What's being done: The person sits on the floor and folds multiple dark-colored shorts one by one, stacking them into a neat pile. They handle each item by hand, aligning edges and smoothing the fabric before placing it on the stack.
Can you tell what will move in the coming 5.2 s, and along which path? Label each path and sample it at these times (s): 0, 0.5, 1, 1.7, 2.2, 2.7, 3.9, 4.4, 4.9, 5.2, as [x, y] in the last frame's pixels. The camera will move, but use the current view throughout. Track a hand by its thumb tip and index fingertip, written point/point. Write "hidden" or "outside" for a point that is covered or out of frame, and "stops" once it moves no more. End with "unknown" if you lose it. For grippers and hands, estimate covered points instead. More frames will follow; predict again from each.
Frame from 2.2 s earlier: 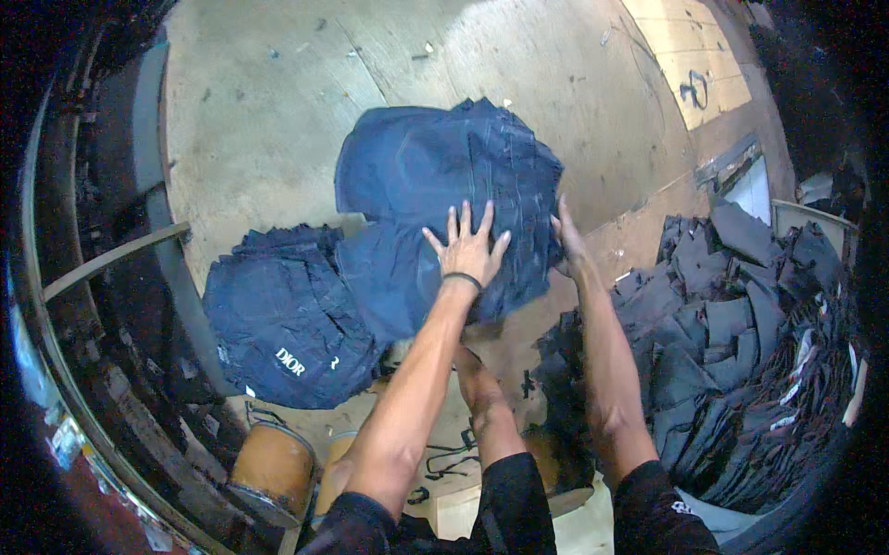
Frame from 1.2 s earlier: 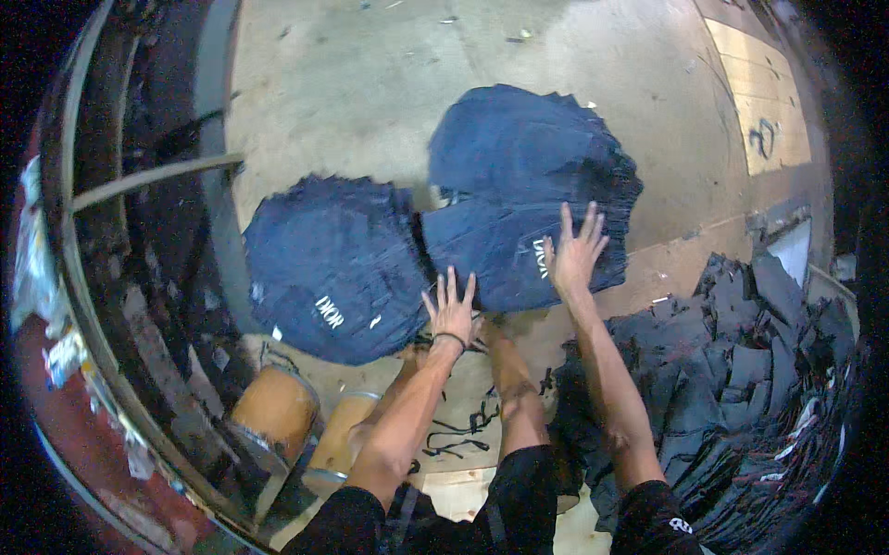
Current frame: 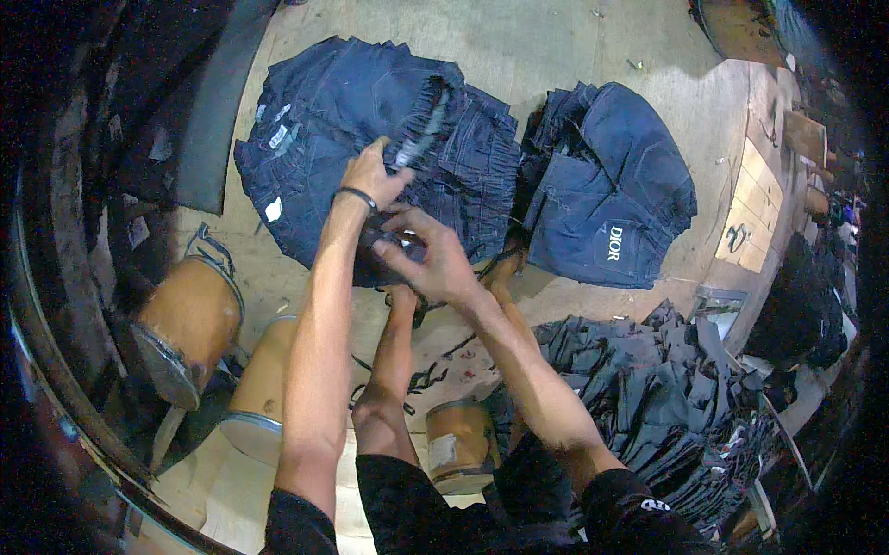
bunch of navy Dior shorts: [382, 153] [397, 150] [408, 151] [394, 153] [570, 253] [670, 216] [627, 191] stops
bunch of navy Dior shorts: hidden hidden hidden hidden [365, 170] [365, 170] [365, 170] [380, 172] [384, 171] [406, 181]
left hand: [422, 171]/[389, 149] [419, 197]/[396, 157] [435, 216]/[406, 157] [412, 200]/[358, 149] [590, 356]/[561, 258] [633, 215]/[620, 199] [468, 306]/[457, 283] [461, 215]/[431, 195] [369, 198]/[352, 175] [429, 213]/[395, 166]
right hand: [402, 244]/[409, 225] [402, 261]/[413, 238] [417, 253]/[432, 237] [377, 269]/[390, 252] [604, 293]/[606, 257] [651, 204]/[692, 187] [552, 273]/[565, 252] [418, 260]/[428, 241] [457, 226]/[476, 224] [388, 252]/[397, 231]

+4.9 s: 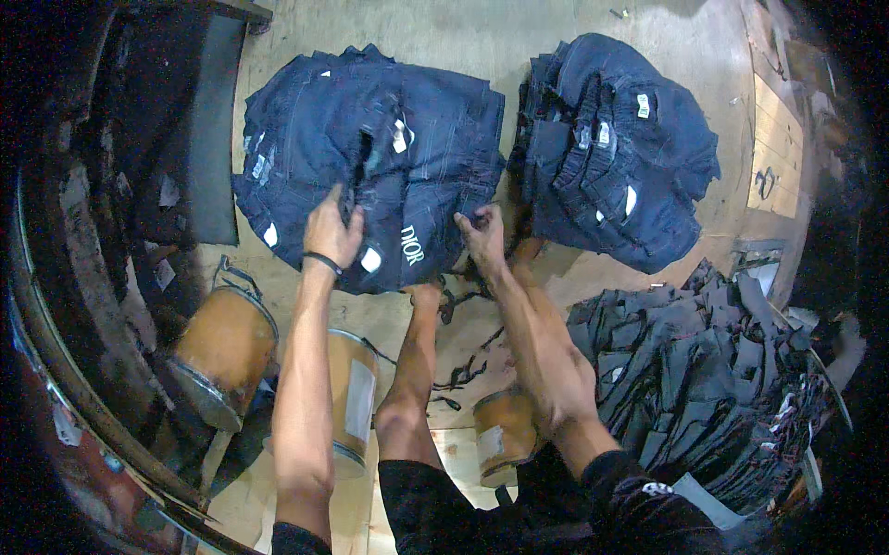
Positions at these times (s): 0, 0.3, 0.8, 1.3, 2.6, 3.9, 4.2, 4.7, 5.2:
bunch of navy Dior shorts: [382, 173] [405, 179] [354, 232] [471, 226] [368, 215] [492, 234] [756, 317] [640, 151] [655, 155]
left hand: [356, 206]/[337, 187] [417, 211]/[379, 168] [351, 259]/[345, 239] [408, 267]/[427, 235] [268, 207]/[265, 210] [376, 274]/[379, 255] [460, 308]/[455, 295] [488, 286]/[473, 274] [677, 184]/[681, 168]
right hand: [462, 216]/[482, 211] [385, 257]/[392, 233] [405, 261]/[427, 214] [419, 247]/[458, 224] [315, 177]/[359, 169] [517, 269]/[530, 245] [785, 397]/[806, 365] [593, 160]/[635, 139] [644, 189]/[646, 171]

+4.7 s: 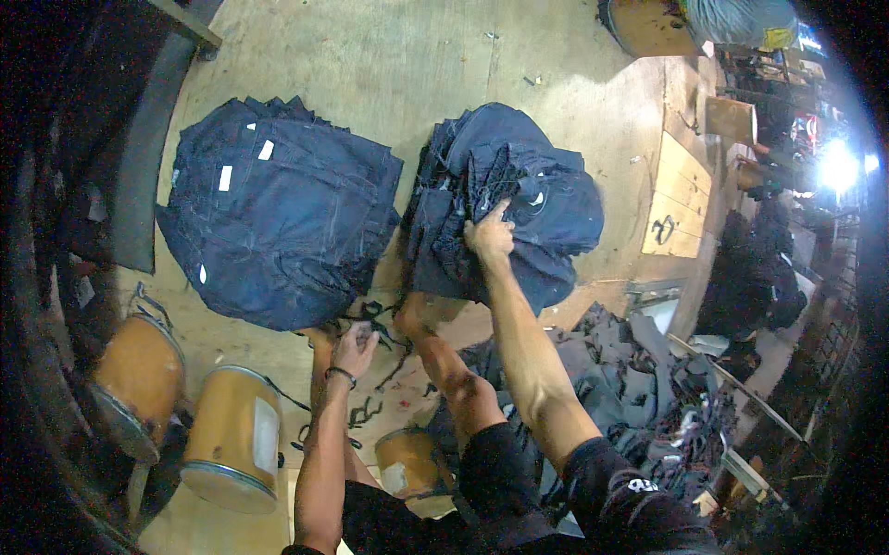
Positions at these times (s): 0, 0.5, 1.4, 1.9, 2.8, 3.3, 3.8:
bunch of navy Dior shorts: [521, 215] [539, 218] [510, 201] stops
bunch of navy Dior shorts: [281, 215] [281, 215] [281, 215] [274, 219] [402, 281] [339, 240] [358, 242]
left hand: [376, 333]/[363, 322] [549, 246]/[554, 232] [451, 286]/[466, 250] [212, 262]/[190, 263] [228, 254]/[206, 248] [229, 260]/[209, 251] [203, 220]/[194, 220]
right hand: [475, 224]/[516, 205] [520, 249]/[525, 233] [473, 305]/[494, 268] [279, 282]/[296, 262] [356, 277]/[402, 276] [297, 238]/[307, 230] [319, 221]/[321, 224]

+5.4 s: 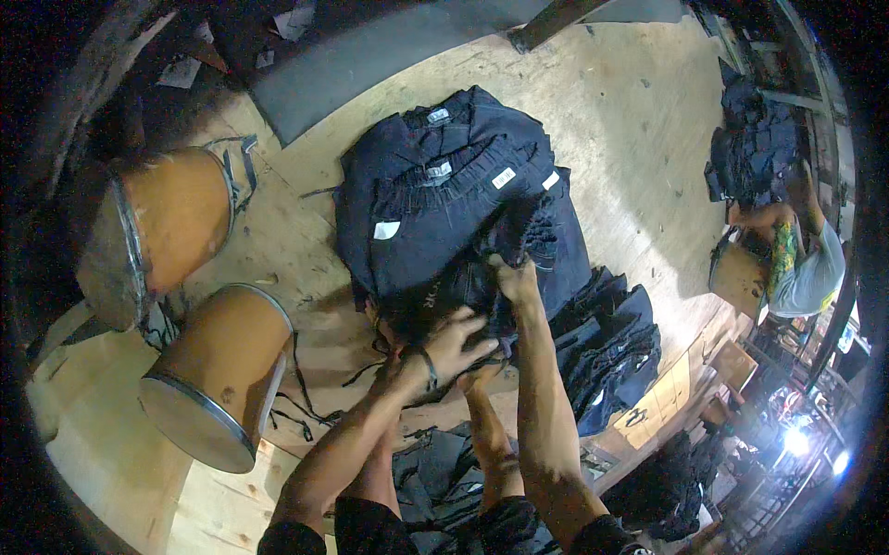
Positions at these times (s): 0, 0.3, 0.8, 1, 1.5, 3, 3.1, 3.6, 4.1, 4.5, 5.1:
bunch of navy Dior shorts: [472, 284] [517, 343] [473, 291] [524, 348] [648, 478] [608, 356] [611, 348] stops
bunch of navy Dior shorts: hidden hidden hidden hidden [472, 232] [472, 232] [472, 232] [473, 247] [565, 335] [518, 278] [482, 256]
left hand: [488, 339]/[479, 321] [391, 201]/[368, 195] [478, 367]/[478, 350] [505, 369]/[493, 335] [629, 454]/[635, 420] [572, 382]/[596, 348] [559, 360]/[565, 327] [469, 210]/[443, 196] [465, 202]/[444, 195] [498, 296]/[484, 268] [462, 305]/[447, 287]
right hand: [492, 256]/[509, 253] [530, 348]/[539, 342] [474, 300]/[484, 281] [530, 392]/[533, 373] [662, 519]/[666, 498] [623, 351]/[646, 345] [624, 357]/[649, 353] [525, 215]/[514, 223] [607, 321]/[615, 309] [530, 253]/[532, 239] [469, 253]/[477, 251]

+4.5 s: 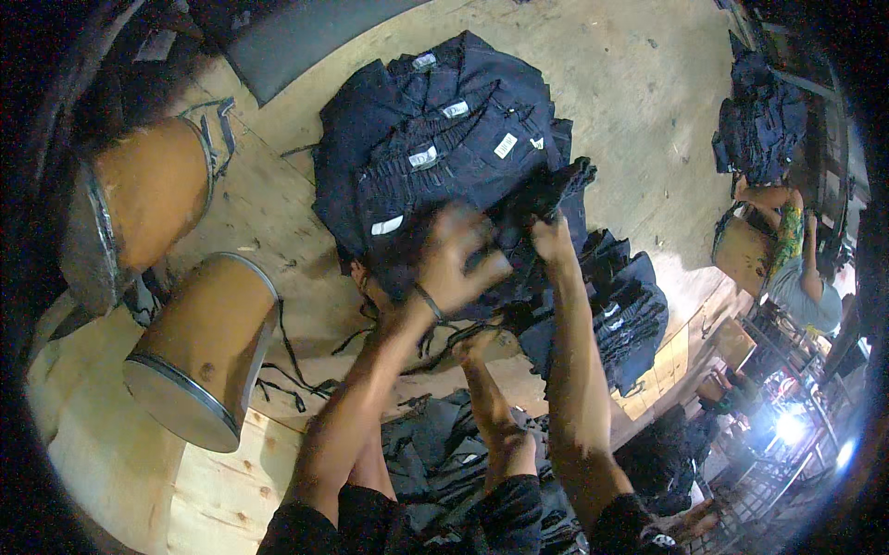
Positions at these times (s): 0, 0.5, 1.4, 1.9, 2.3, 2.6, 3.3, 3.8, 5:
bunch of navy Dior shorts: [514, 243] [474, 218] [501, 286] [487, 259] [491, 267] [566, 342] [609, 337] stops
left hand: [490, 262]/[474, 231] [450, 272]/[433, 251] [436, 169]/[397, 148] [423, 213]/[398, 197] [485, 351]/[476, 331] [560, 415]/[544, 403] [619, 368]/[641, 348] [602, 363]/[625, 335] [234, 368]/[215, 370]
right hand: [527, 216]/[530, 200] [459, 214]/[469, 212] [524, 292]/[524, 289] [516, 248]/[519, 244] [484, 277]/[493, 260] [562, 387]/[570, 359] [619, 386]/[630, 388] [605, 364]/[626, 357] [473, 422]/[488, 401]

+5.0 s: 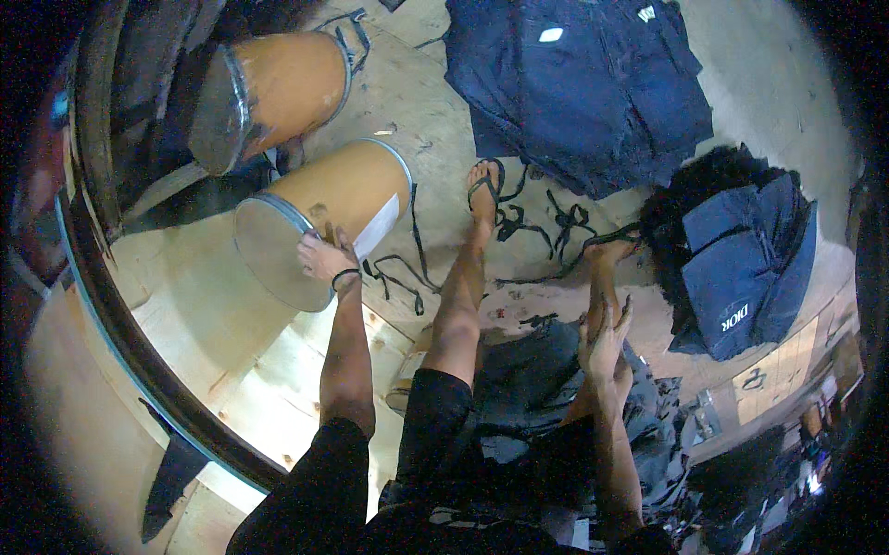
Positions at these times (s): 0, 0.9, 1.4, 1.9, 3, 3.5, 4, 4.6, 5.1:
bunch of navy Dior shorts: [583, 90] [583, 90] [583, 90] [583, 90] [586, 72] [630, 116] [618, 94] [661, 143] [639, 129]
tan cardboard drum with metal rim and white label: [324, 222] [407, 244] [521, 273] [520, 254] [542, 256] stops
left hand: [349, 234]/[330, 236] [446, 318]/[431, 310] [498, 333]/[484, 323] [416, 238]/[406, 230] [544, 6]/outside [542, 8]/[519, 11] [601, 46]/[589, 33] [598, 57]/[595, 49] [543, 18]/[536, 13]
right hand: [588, 320]/[609, 295] [662, 335]/[676, 306] [643, 343]/[659, 319] [568, 308]/[562, 306] [608, 39]/[623, 44] [668, 47]/[668, 45] [649, 38]/[648, 45] [692, 118]/[700, 108] [663, 147]/[677, 129]

